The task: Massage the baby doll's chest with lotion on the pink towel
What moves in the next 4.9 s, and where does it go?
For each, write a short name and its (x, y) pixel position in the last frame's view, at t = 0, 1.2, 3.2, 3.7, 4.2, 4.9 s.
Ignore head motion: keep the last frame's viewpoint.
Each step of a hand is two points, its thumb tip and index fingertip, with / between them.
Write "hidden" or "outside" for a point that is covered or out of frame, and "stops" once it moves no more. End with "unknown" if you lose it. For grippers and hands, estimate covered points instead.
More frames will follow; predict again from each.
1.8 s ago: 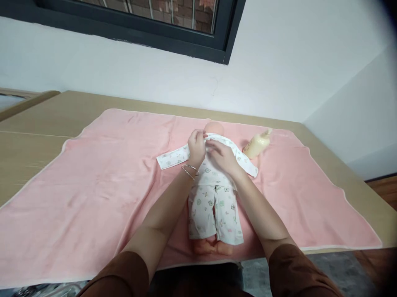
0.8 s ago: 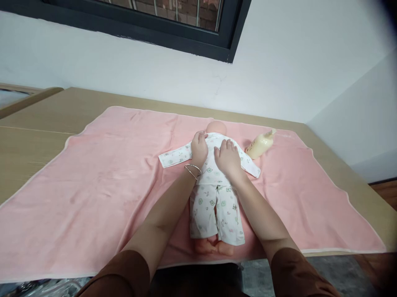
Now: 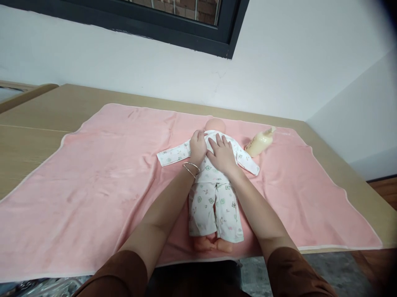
left hand: (200, 131)/(206, 133) (213, 149)/(214, 151) (219, 154)/(218, 153) unknown
right hand: (206, 152)/(209, 139) (220, 147)/(216, 144) (222, 147)/(219, 147) (221, 148)/(218, 148) (220, 142)/(220, 138) (220, 142)/(222, 135)

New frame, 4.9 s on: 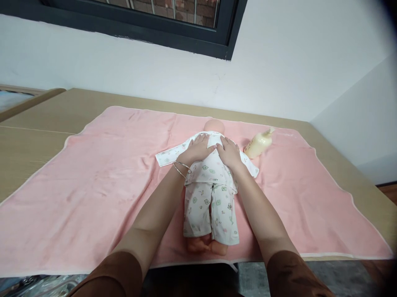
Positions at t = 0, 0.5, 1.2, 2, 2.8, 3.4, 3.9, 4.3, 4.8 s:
left hand: (215, 145)/(209, 135) (217, 149)/(214, 141) (208, 151)/(210, 154) (212, 150)/(208, 152) (214, 149)/(213, 148) (213, 140)/(207, 135) (213, 140)/(208, 135) (213, 140)/(207, 135) (209, 148)/(210, 150)
right hand: (218, 143)/(220, 137) (218, 144)/(218, 141) (218, 151)/(215, 151) (219, 146)/(216, 150) (219, 148)/(215, 149) (216, 144)/(218, 137) (216, 144)/(218, 136) (216, 144)/(218, 137) (213, 151)/(213, 149)

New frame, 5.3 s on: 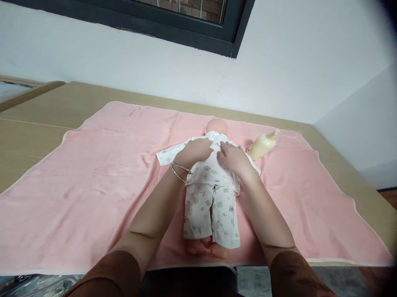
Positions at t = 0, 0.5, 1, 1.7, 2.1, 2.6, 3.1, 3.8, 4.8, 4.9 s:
left hand: (211, 149)/(210, 149) (212, 142)/(211, 137) (213, 141)/(211, 135) stops
right hand: (221, 151)/(218, 148) (221, 144)/(222, 137) (220, 143)/(220, 137) (222, 144)/(220, 137) (222, 144)/(219, 137) (222, 143)/(220, 137) (218, 145)/(221, 132) (215, 145)/(214, 135) (298, 130)/(296, 120) (292, 131)/(290, 121)

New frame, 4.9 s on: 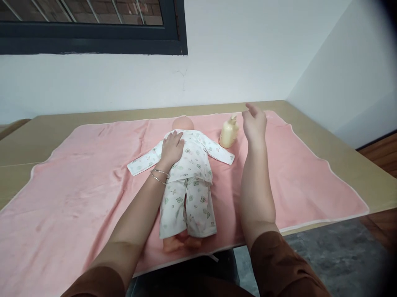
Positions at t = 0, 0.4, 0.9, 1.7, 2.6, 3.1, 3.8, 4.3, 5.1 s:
left hand: (182, 140)/(183, 134) (181, 133)/(183, 128) (209, 118)/(229, 116) (177, 124)/(203, 118) (129, 118)/(166, 96) (127, 127)/(158, 88) (113, 118)/(136, 85) unknown
right hand: (246, 113)/(244, 103) (230, 125)/(225, 112) (230, 124)/(224, 112) (202, 120)/(200, 102) (133, 165)/(161, 100) (134, 160)/(157, 98) (107, 192)/(113, 122) (125, 171)/(129, 118) (181, 142)/(187, 134)

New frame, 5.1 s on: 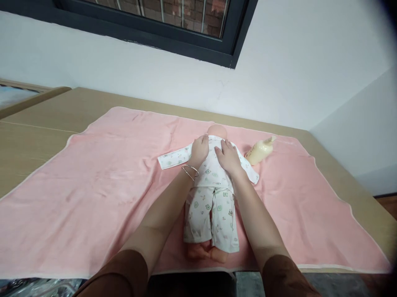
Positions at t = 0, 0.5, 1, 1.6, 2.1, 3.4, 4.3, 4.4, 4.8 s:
left hand: (205, 134)/(211, 141) (205, 132)/(211, 140) (204, 131)/(210, 140) (208, 137)/(212, 144) (218, 150)/(212, 148) (216, 155)/(212, 151) (215, 148)/(211, 145) (215, 147)/(211, 143) (215, 147)/(211, 141)
right hand: (216, 148)/(220, 141) (218, 148)/(218, 141) (216, 148)/(222, 142) (218, 147)/(222, 143) (223, 150)/(222, 154) (220, 151)/(222, 151) (220, 148)/(222, 148) (220, 148)/(221, 147) (220, 147)/(221, 143)

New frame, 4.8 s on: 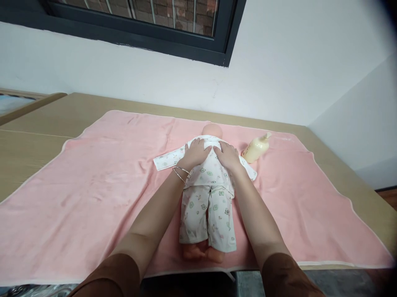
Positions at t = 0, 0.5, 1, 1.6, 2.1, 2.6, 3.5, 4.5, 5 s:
left hand: (210, 146)/(207, 140) (210, 147)/(207, 138) (208, 153)/(209, 150) (213, 151)/(210, 151) (212, 148)/(208, 143) (210, 146)/(208, 143) (210, 145)/(206, 141) (205, 154)/(209, 154) (210, 149)/(208, 145)
right hand: (215, 146)/(217, 142) (215, 146)/(217, 142) (214, 150)/(213, 153) (215, 150)/(215, 147) (215, 148)/(218, 144) (213, 146)/(219, 143) (215, 146)/(218, 141) (218, 151)/(215, 155) (217, 149)/(216, 148)

